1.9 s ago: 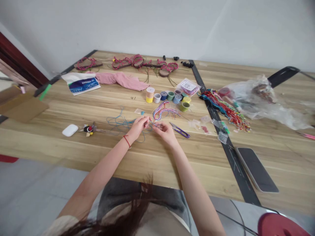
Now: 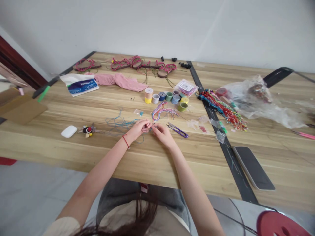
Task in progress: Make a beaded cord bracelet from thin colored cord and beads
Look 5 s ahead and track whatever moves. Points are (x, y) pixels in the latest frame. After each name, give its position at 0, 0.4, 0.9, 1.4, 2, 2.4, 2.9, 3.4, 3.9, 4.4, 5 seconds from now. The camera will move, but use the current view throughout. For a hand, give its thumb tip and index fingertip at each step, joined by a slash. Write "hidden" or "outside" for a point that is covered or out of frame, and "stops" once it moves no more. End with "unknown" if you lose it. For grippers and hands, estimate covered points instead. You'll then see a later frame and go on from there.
thin blue beaded cord bracelet: (151, 127) (152, 127) (150, 127) (151, 127) (150, 128) (150, 128) (151, 130) (150, 129) (151, 131) (155, 133) (152, 129)
right hand: (151, 127)/(150, 129) (154, 122)/(153, 128) (149, 128)/(150, 129) (150, 129)/(152, 129) (149, 129)/(151, 133) (149, 129)/(153, 135) (150, 132)/(153, 137) (149, 131)/(153, 137) (151, 132)/(155, 139) (155, 131)/(159, 138) (151, 130)/(152, 135)

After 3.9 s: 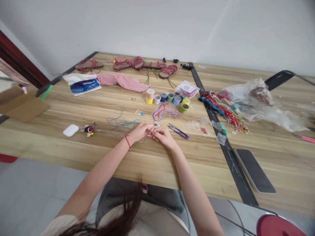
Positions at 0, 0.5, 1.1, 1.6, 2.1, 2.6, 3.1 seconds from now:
thin blue beaded cord bracelet: (152, 132) (156, 133) (154, 130) (152, 129) (152, 126) stops
left hand: (154, 125)/(148, 130) (155, 125)/(148, 129) (151, 121)/(147, 125) (151, 121)/(147, 125) (153, 121)/(151, 126) (150, 120)/(149, 125) (150, 120)/(150, 123)
right hand: (152, 133)/(156, 139) (156, 132)/(160, 139) (152, 131)/(154, 135) (153, 128)/(153, 134) (153, 126)/(151, 128) (152, 126)/(151, 124) (152, 125)/(152, 125)

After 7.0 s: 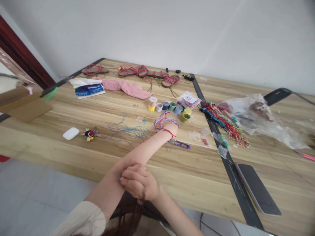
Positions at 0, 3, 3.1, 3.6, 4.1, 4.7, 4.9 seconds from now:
thin blue beaded cord bracelet: hidden (171, 141) (171, 141) (168, 140) stops
right hand: (124, 183)/(120, 183) (177, 134)/(179, 138) (177, 133)/(179, 137) (173, 135)/(175, 138) (170, 136)/(172, 139) (168, 137)/(168, 138) (168, 138)/(168, 138)

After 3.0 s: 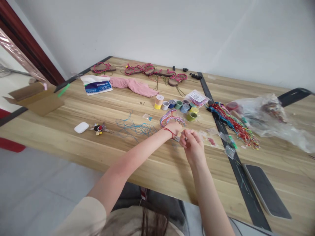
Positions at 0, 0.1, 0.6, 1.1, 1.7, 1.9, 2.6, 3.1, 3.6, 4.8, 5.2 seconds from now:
thin blue beaded cord bracelet: (178, 138) (178, 138) (174, 137) (172, 137) (171, 137) (171, 137) (171, 136) (170, 136) (169, 137) (165, 135) (163, 136)
left hand: (191, 121)/(190, 120) (181, 127)/(179, 130) (170, 137)/(168, 133) (169, 139)/(167, 135) (167, 139)/(170, 138) (167, 138)/(170, 138) (165, 137)/(169, 138) (167, 139)/(171, 128) (166, 138)/(170, 137) (163, 133)/(163, 135) (160, 127)/(158, 128)
right hand: (185, 131)/(186, 135) (185, 130)/(186, 134) (180, 133)/(182, 135) (177, 133)/(179, 137) (174, 134)/(174, 135) (174, 135)/(174, 135) (174, 135)/(174, 135) (173, 135)/(174, 137) (169, 137)/(169, 139) (167, 142)/(168, 133) (167, 141)/(167, 135)

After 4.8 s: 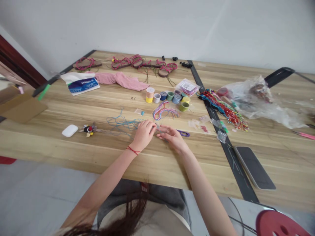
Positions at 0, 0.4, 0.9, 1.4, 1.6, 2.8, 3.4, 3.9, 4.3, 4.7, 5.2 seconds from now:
left hand: (155, 127)/(156, 128) (152, 121)/(151, 122) (150, 120)/(149, 122) (156, 125)/(156, 126) (157, 126)/(157, 127) (158, 128)/(160, 129) (159, 128)/(159, 128) (158, 129)/(160, 129) (159, 128)/(160, 128) stops
right hand: (160, 135)/(161, 126) (161, 134)/(160, 128) (178, 123)/(180, 119) (162, 130)/(163, 128) (163, 131)/(164, 127) (163, 129)/(160, 131) (162, 130)/(160, 128) (163, 130)/(158, 126) (164, 129)/(160, 127) (163, 129)/(161, 128) (162, 129)/(162, 130)

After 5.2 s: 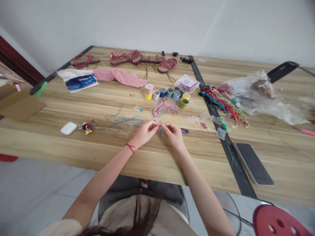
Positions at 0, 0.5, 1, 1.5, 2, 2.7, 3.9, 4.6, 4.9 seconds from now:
left hand: (159, 127)/(160, 128) (163, 131)/(163, 130) (161, 123)/(159, 130) (160, 123)/(156, 131) (158, 123)/(152, 131) (158, 122)/(154, 130) (163, 128)/(159, 128) stops

